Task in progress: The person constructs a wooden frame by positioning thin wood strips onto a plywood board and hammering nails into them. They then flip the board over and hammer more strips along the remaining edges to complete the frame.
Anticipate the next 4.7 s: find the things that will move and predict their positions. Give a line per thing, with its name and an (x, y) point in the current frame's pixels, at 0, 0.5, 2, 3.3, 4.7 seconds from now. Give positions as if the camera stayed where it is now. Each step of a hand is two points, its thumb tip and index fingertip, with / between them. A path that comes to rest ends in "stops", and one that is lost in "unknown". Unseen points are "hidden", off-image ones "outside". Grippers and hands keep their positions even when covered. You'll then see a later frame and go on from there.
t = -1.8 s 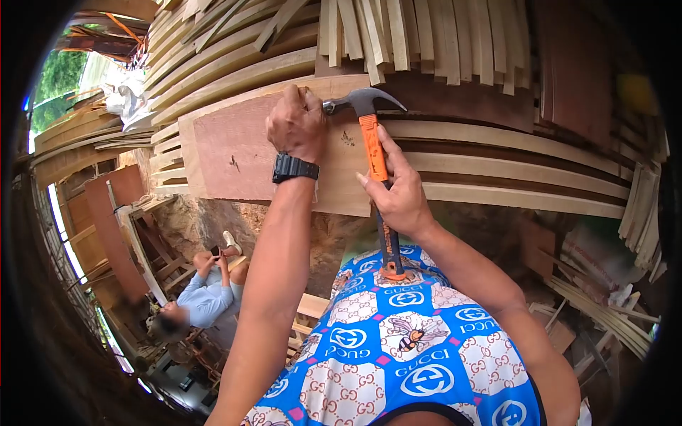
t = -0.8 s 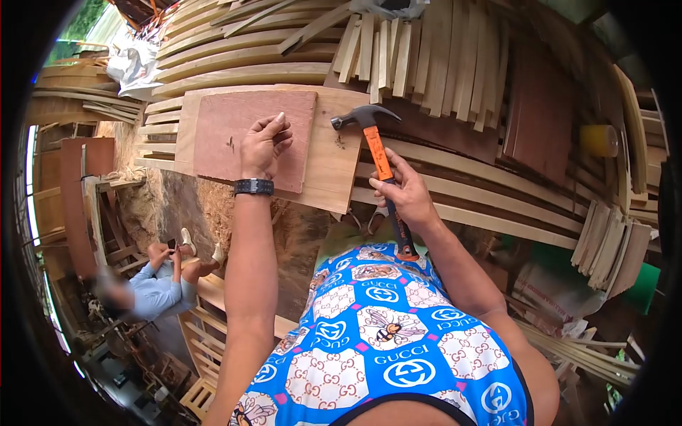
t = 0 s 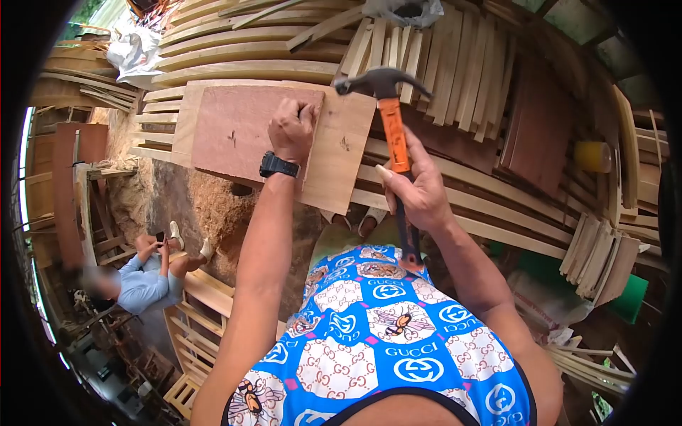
claw hammer with orange and black handle: (400, 163) (375, 139) (382, 145) (421, 226) (317, 156)
left hand: (311, 105)/(308, 110) (326, 107)/(320, 109) (332, 121)/(315, 106) (318, 174)/(305, 152) (318, 174)/(295, 152)
right hand: (383, 178)/(395, 124) (379, 151)/(357, 106) (379, 160)/(364, 114) (420, 229)/(403, 214) (236, 146)/(259, 148)

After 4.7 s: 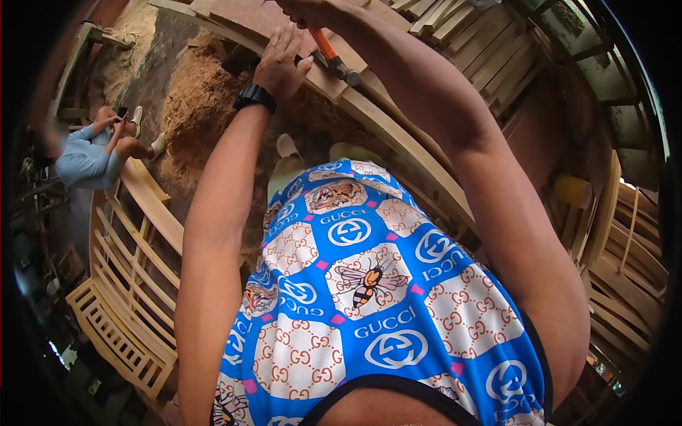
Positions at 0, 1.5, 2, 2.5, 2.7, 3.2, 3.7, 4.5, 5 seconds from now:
claw hammer with orange and black handle: (319, 37) (317, 35) (330, 34) (400, 67) (419, 84) (411, 130) (427, 84) (353, 65) (331, 43)
left hand: (309, 58)/(300, 28) (307, 55)/(298, 29) (310, 51)/(294, 29) (265, 17)/(260, 18) (274, 0)/(272, 7) (286, 16)/(283, 16) (324, 34)/(329, 29) (302, 30)/(298, 9) (300, 28)/(292, 5)
right hand: outside/(272, 7) outside/(271, 12) outside/(303, 9) (385, 46)/(388, 68) (407, 70)/(401, 82) (452, 123)/(408, 111) (419, 89)/(413, 77) (331, 82)/(341, 74) (331, 65)/(330, 26)

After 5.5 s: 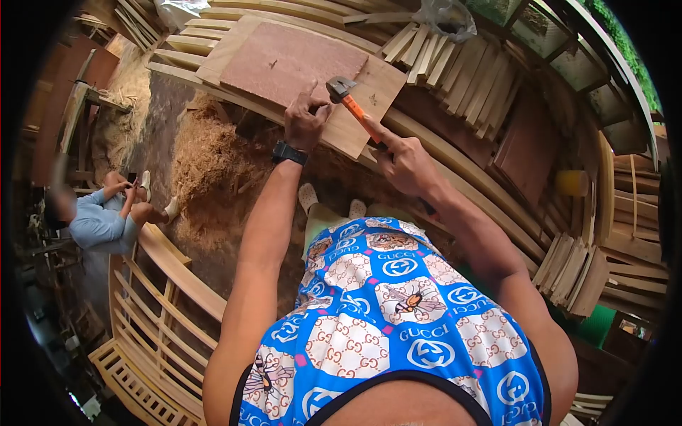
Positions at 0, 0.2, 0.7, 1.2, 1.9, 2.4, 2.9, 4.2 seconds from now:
claw hammer with orange and black handle: (373, 134) (381, 130) (375, 137) (375, 129) (407, 184) (413, 191) (413, 190) (407, 180)
left hand: (325, 105)/(314, 80) (319, 106)/(308, 80) (315, 107)/(302, 78) (317, 111)/(308, 82) (307, 74)/(296, 79) (340, 92)/(340, 93) (361, 98)/(361, 90) (340, 102)/(336, 98)
right hand: (379, 154)/(368, 117) (381, 153)/(371, 107) (381, 156)/(370, 116) (385, 158)/(371, 124) (403, 207)/(412, 170) (405, 212)/(416, 175) (406, 211)/(415, 171) (400, 209)/(411, 169)

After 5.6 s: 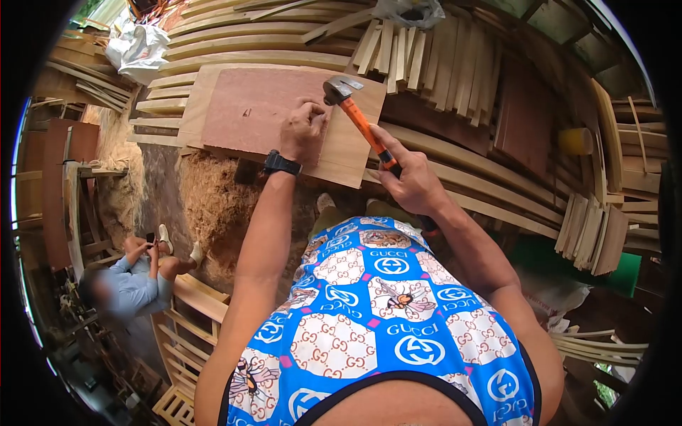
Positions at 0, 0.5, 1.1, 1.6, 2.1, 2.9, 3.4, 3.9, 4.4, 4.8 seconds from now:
claw hammer with orange and black handle: (378, 147) (372, 148) (360, 151) (363, 142) (362, 145) (364, 147) (373, 144) (361, 148) (291, 121) (263, 88)
left hand: (324, 115)/(321, 113) (322, 117)/(322, 113) (310, 113)/(308, 93) (303, 113)/(301, 92) (308, 110)/(303, 95) (265, 122)/(258, 118) (269, 126)/(267, 122) (249, 147)/(253, 144) (223, 126)/(223, 124) (232, 91)/(231, 93)
right hand: (379, 174)/(374, 125) (374, 172)/(367, 129) (365, 169)/(360, 131) (368, 164)/(355, 125) (365, 164)/(355, 128) (366, 165)/(359, 128) (375, 163)/(369, 128) (361, 170)/(355, 126) (290, 158)/(291, 110) (271, 111)/(261, 78)

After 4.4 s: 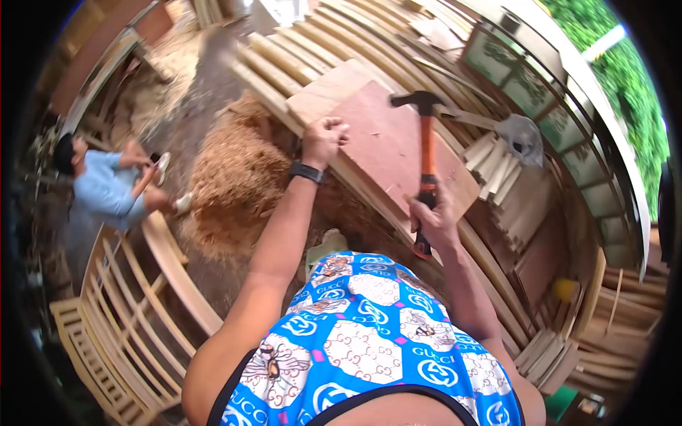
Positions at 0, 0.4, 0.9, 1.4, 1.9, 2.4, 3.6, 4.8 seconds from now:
claw hammer with orange and black handle: (427, 174) (414, 128) (417, 127) (427, 169) (422, 165) (419, 162) (414, 143) (404, 144)
left hand: (347, 125)/(345, 122) (364, 101)/(360, 101) (373, 104)/(369, 104) (356, 94)/(356, 95) (371, 103)/(368, 103) (375, 104)/(371, 104) (365, 111)/(358, 114) (362, 112)/(360, 113)
right hand: (411, 200)/(428, 164) (408, 150)/(418, 119) (411, 149)/(418, 123) (417, 182)/(432, 154) (411, 180)/(428, 151) (408, 179)/(423, 149) (404, 161)/(420, 130) (404, 170)/(408, 140)

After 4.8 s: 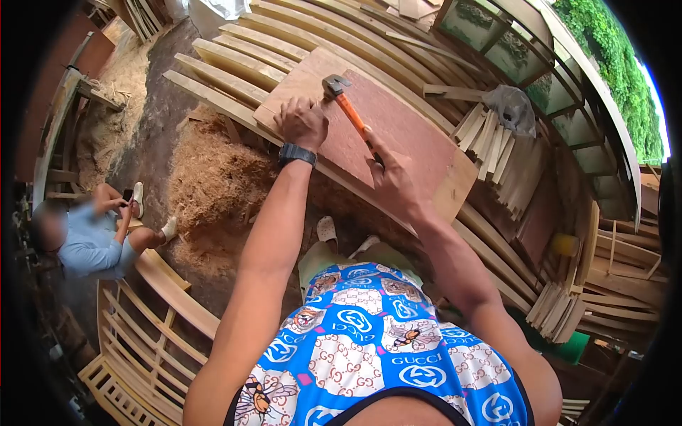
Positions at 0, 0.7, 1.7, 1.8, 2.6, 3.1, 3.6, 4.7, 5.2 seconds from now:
claw hammer with orange and black handle: (367, 136) (408, 187) (409, 187) (408, 187) (393, 191) (373, 182) (373, 187) (371, 184) (414, 191)
left hand: (315, 105)/(313, 106) (315, 158)/(318, 143) (286, 171)/(285, 167) (291, 168)/(291, 165) (306, 147)/(307, 149) (307, 149)/(307, 148) (311, 150)/(313, 150) (304, 146)/(304, 159) (314, 143)/(310, 154)
right hand: (372, 165)/(369, 132) (403, 209)/(413, 177) (405, 207)/(409, 176) (404, 206)/(409, 175) (390, 221)/(398, 177) (379, 213)/(375, 167) (383, 214)/(373, 176) (386, 214)/(376, 182) (414, 216)/(414, 182)

